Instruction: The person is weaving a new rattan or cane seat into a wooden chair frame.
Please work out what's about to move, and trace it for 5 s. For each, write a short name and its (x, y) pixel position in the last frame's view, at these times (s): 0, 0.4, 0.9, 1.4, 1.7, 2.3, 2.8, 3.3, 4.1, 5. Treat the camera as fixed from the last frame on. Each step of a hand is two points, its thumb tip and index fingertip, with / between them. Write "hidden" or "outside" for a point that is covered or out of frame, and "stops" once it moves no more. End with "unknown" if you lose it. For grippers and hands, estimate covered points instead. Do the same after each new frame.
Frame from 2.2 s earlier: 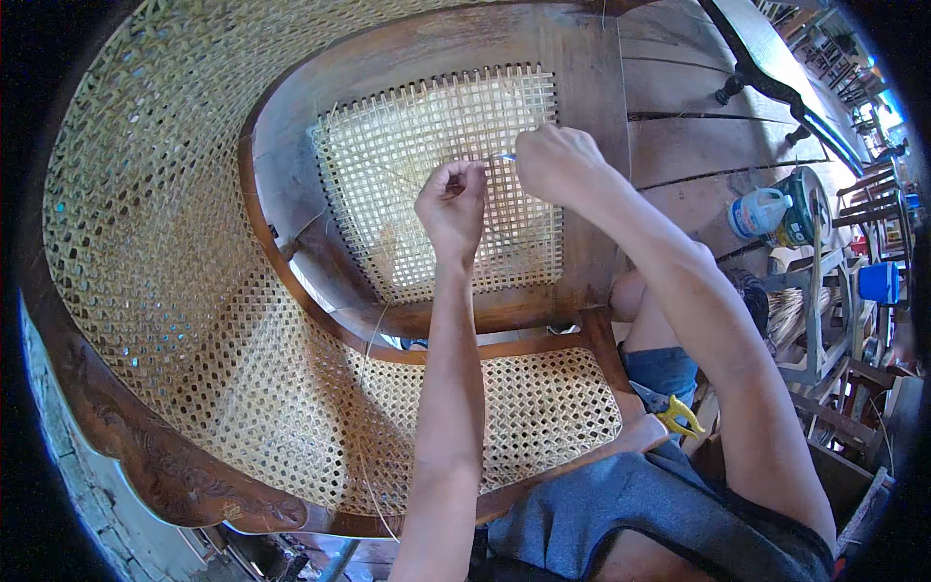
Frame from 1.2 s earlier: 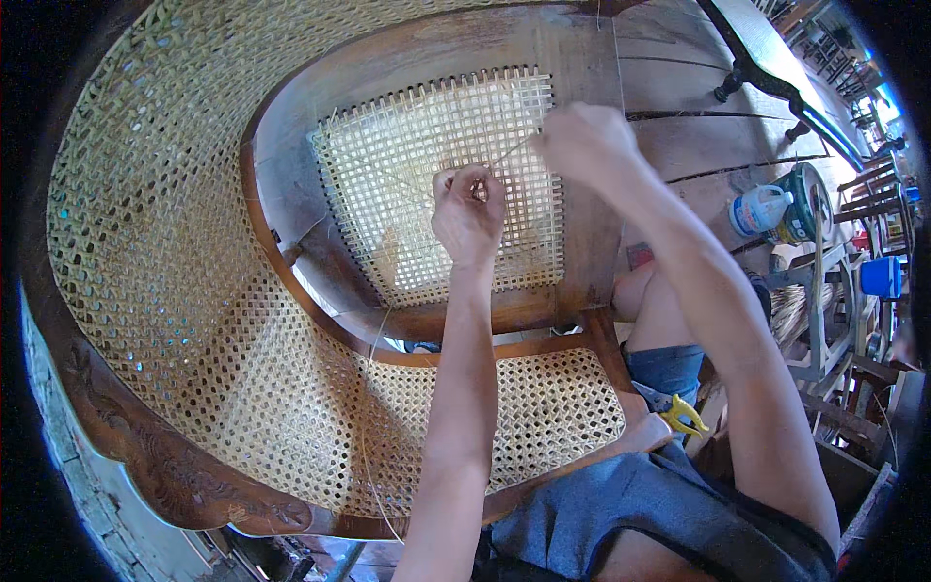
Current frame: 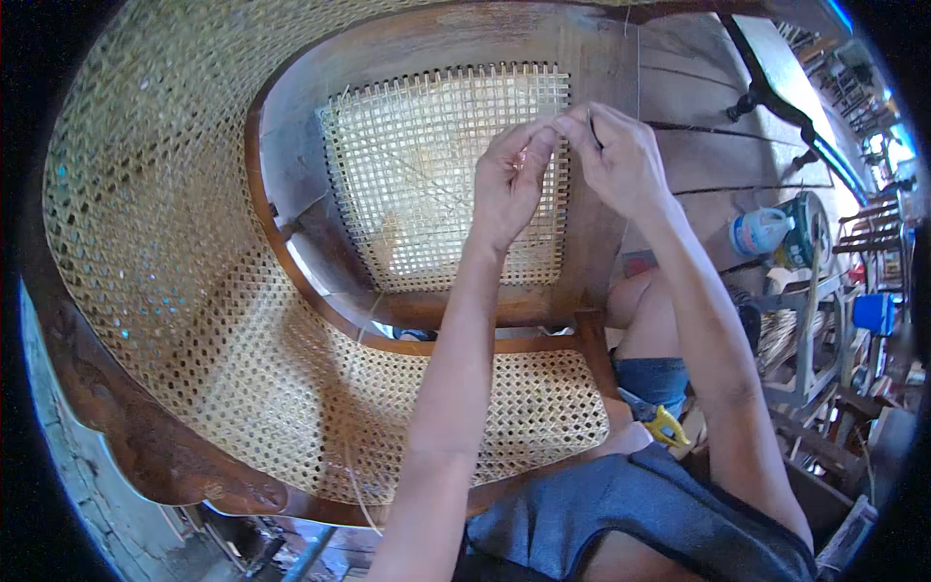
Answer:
small metal weaving tool: (594, 134) (533, 147) (514, 151) (550, 135) (627, 93) (610, 130) (523, 140) (531, 141) (633, 91) (529, 130)
thin cane strand: (556, 125) (497, 146) (493, 154) (522, 146) (547, 123) (548, 123) (504, 144) (512, 140) (550, 117) (512, 135)
left hand: (542, 141)/(535, 125) (488, 153)/(484, 148) (489, 158)/(489, 155) (509, 162)/(498, 156) (508, 163)/(501, 157) (546, 126)/(543, 120) (501, 148)/(501, 149) (513, 148)/(503, 146) (519, 152)/(509, 145) (508, 138)/(506, 139)
right hand: (570, 116)/(582, 119) (554, 159)/(558, 160) (541, 157)/(541, 155) (547, 137)/(571, 146) (603, 86)/(624, 98) (595, 127)/(609, 137) (547, 143)/(547, 145) (552, 144)/(557, 141) (607, 82)/(634, 102) (555, 133)/(552, 134)

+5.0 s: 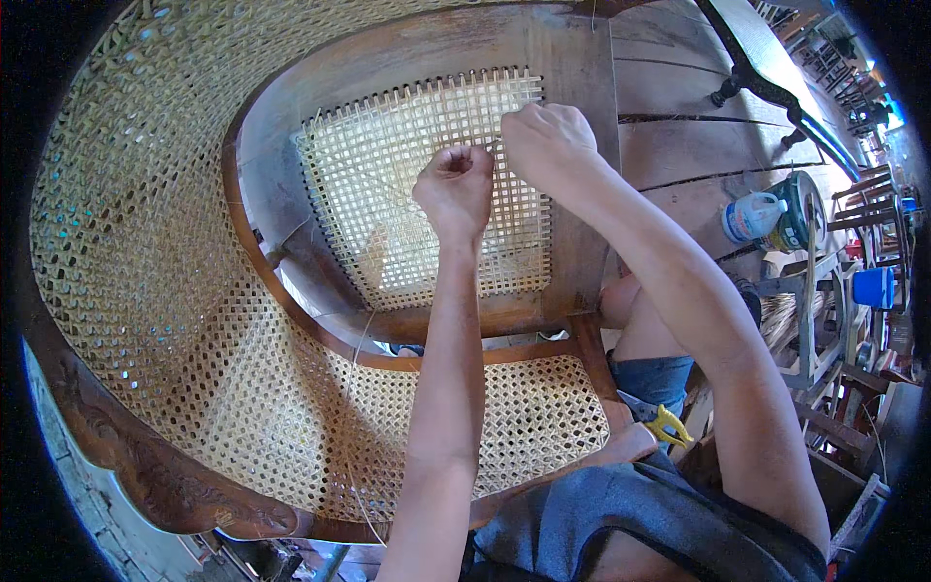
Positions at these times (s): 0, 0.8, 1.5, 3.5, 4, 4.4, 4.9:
small metal weaving tool: (499, 140) (575, 103) (522, 130) (526, 117) (523, 118) (542, 101) (584, 94)
thin cane strand: (483, 147) (519, 127) (499, 131) (507, 118) (510, 117) (525, 116) (546, 104)
left hand: (479, 150)/(478, 151) (500, 151)/(491, 147) (489, 135)/(491, 133) (503, 125)/(505, 121) (509, 125)/(502, 126) (510, 129)/(506, 123) (525, 105)/(531, 103)
right hand: (526, 140)/(524, 142) (559, 102)/(590, 110) (552, 131)/(556, 134) (549, 119)/(555, 122) (547, 115)/(549, 115) (548, 109)/(561, 103) (570, 92)/(589, 95)

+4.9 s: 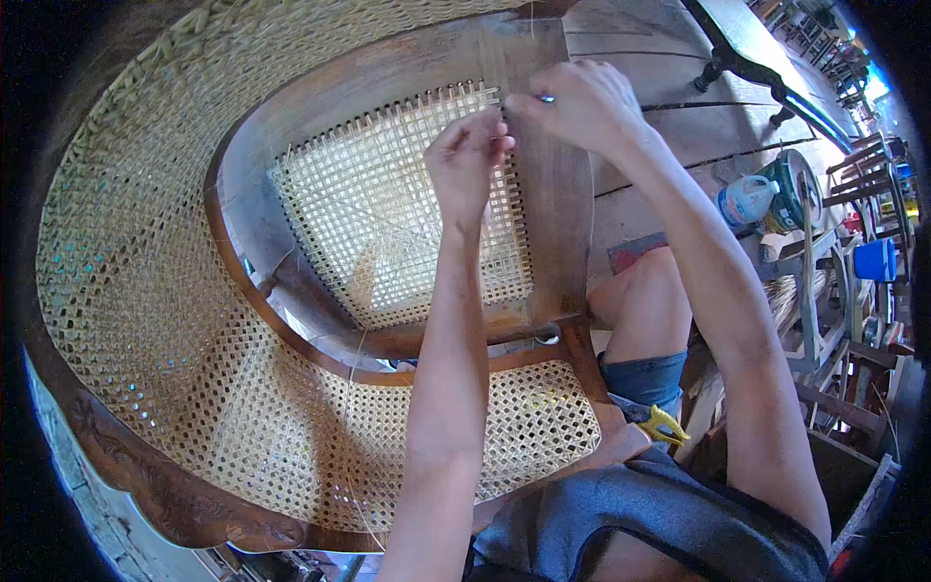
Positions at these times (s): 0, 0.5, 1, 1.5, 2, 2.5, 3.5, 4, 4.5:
yellow-handled snips: (650, 420) (650, 420) (650, 420) (650, 420) (650, 420) (650, 420) (639, 418) (700, 397) (570, 157)
small metal weaving tool: (545, 99) (499, 114) (498, 114) (491, 116) (491, 109) hidden hidden (713, 352) (542, 115)
thin cane strand: (502, 116) (478, 121) (475, 126) (475, 123) (482, 117) (492, 112) (552, 327) (506, 131) (498, 103)
left hand: (486, 118)/(494, 115) (473, 125)/(482, 125) (475, 124)/(484, 134) (469, 125)/(473, 132) (478, 117)/(476, 122) (487, 129)/(481, 129) unknown
right hand: (529, 100)/(551, 99) (526, 110)/(528, 105) (526, 107)/(520, 101) (508, 108)/(516, 94) (503, 118)/(520, 101) (519, 95)/(546, 83) (634, 437)/(646, 405) (687, 387)/(674, 367) (542, 149)/(545, 138)

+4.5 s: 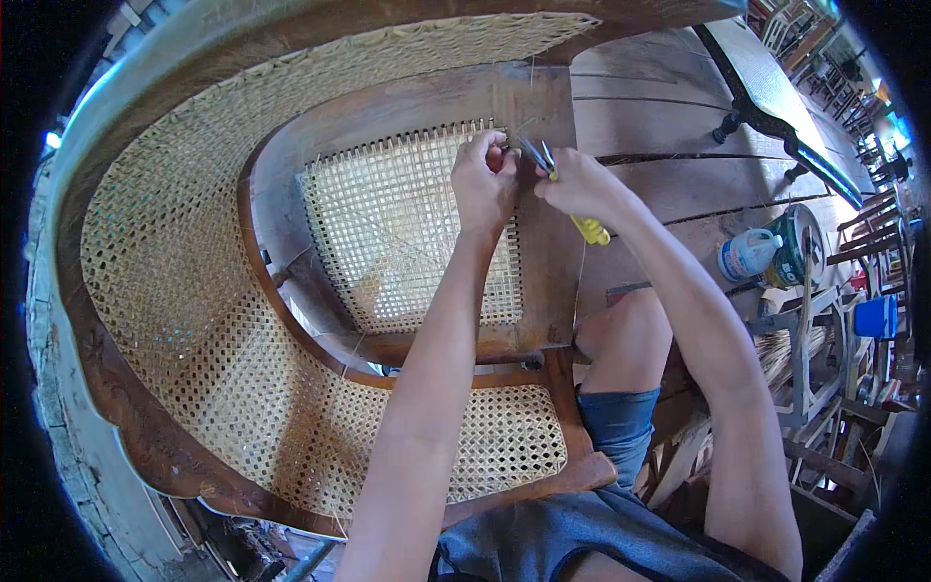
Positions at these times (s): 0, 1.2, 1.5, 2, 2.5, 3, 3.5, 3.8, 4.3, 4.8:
yellow-handled snips: (567, 196) (540, 184) (578, 194) (566, 315) (438, 364) (419, 362) (421, 366) (431, 360) (442, 355) (444, 352)
small metal weaving tool: (548, 156) (553, 156) (599, 166) (594, 357) hidden hidden hidden hidden hidden hidden
long cane strand: (333, 417) (333, 417) (333, 417) (333, 417) (372, 437) (379, 440) (378, 446) (386, 451) (403, 466) (408, 454)
left hand: (515, 151)/(500, 136) (505, 150)/(498, 147) (507, 142)/(499, 140) (511, 250)/(512, 253) (371, 333)/(373, 333) (372, 324)/(372, 327) (376, 329)/(373, 331) (383, 331)/(385, 334) (398, 323)/(403, 330) (396, 328)/(406, 331)
right hand: (544, 186)/(550, 177) (524, 182)/(508, 148) (559, 189)/(550, 156) (553, 311)/(543, 287) (422, 362)/(424, 345) (407, 351)/(414, 339) (411, 353)/(420, 342) (422, 350)/(429, 338) (438, 347)/(440, 334) (446, 348)/(444, 334)

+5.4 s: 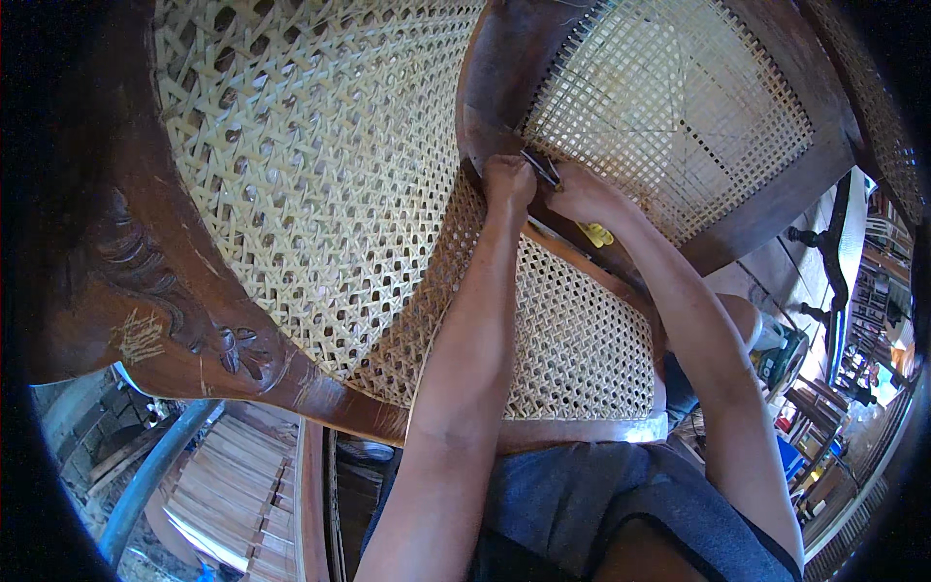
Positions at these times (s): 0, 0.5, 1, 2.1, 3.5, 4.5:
yellow-handled snips: (576, 208) (572, 199) (681, 448) (675, 418) stops
long cane strand: (439, 323) (421, 319) (448, 225) hidden (422, 221) (413, 234)
left hand: (524, 166)/(529, 173) (506, 160)/(508, 163) (491, 117)/(499, 109) (503, 134)/(507, 131) stops
right hand: (554, 198)/(557, 189) (552, 191)/(555, 176) (678, 417)/(693, 400) (711, 361)/(712, 348) (543, 173)/(548, 174) (549, 171)/(550, 171)

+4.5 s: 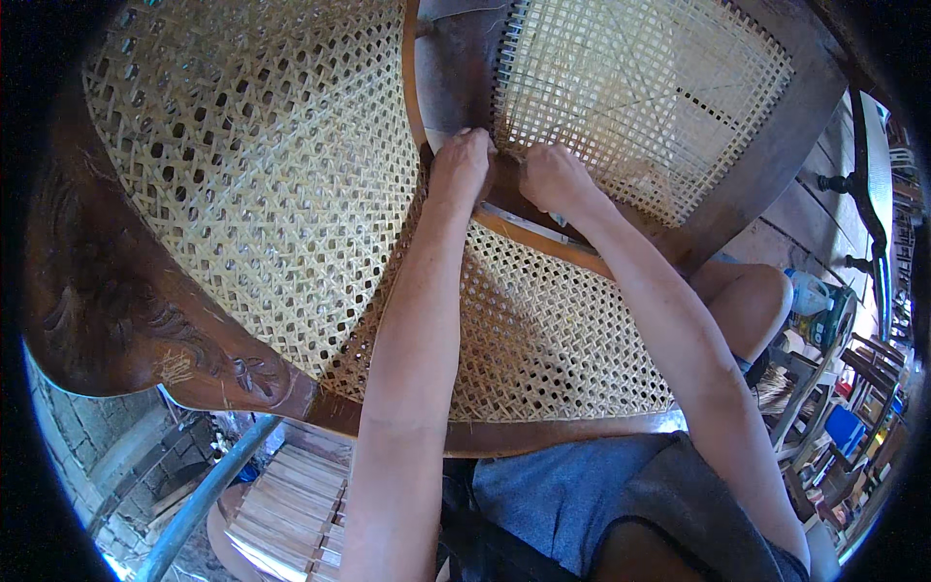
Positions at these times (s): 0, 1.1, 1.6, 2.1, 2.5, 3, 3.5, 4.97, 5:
small metal weaving tool: (559, 217) (558, 221) (573, 181) (579, 193) (584, 203) (590, 215) (568, 202) hidden hidden
long cane strand: (402, 262) (400, 274) (409, 279) (433, 244) (458, 207) (419, 349) (421, 351) (421, 322) (420, 322)
left hand: (484, 145)/(484, 147) (488, 139)/(491, 142) (496, 143)/(497, 141) (491, 146)/(494, 145) (592, 151)/(585, 138) (504, 143)/(498, 140) (496, 148)/(488, 147) (514, 151)/(506, 151) (513, 151)/(505, 151)
right hand: (532, 174)/(535, 173) (530, 169)/(534, 169) (536, 157)/(543, 162) (530, 152)/(530, 148) (628, 155)/(645, 168) (550, 161)/(561, 166) (534, 161)/(541, 155) (580, 162)/(595, 169) (585, 160)/(601, 166)

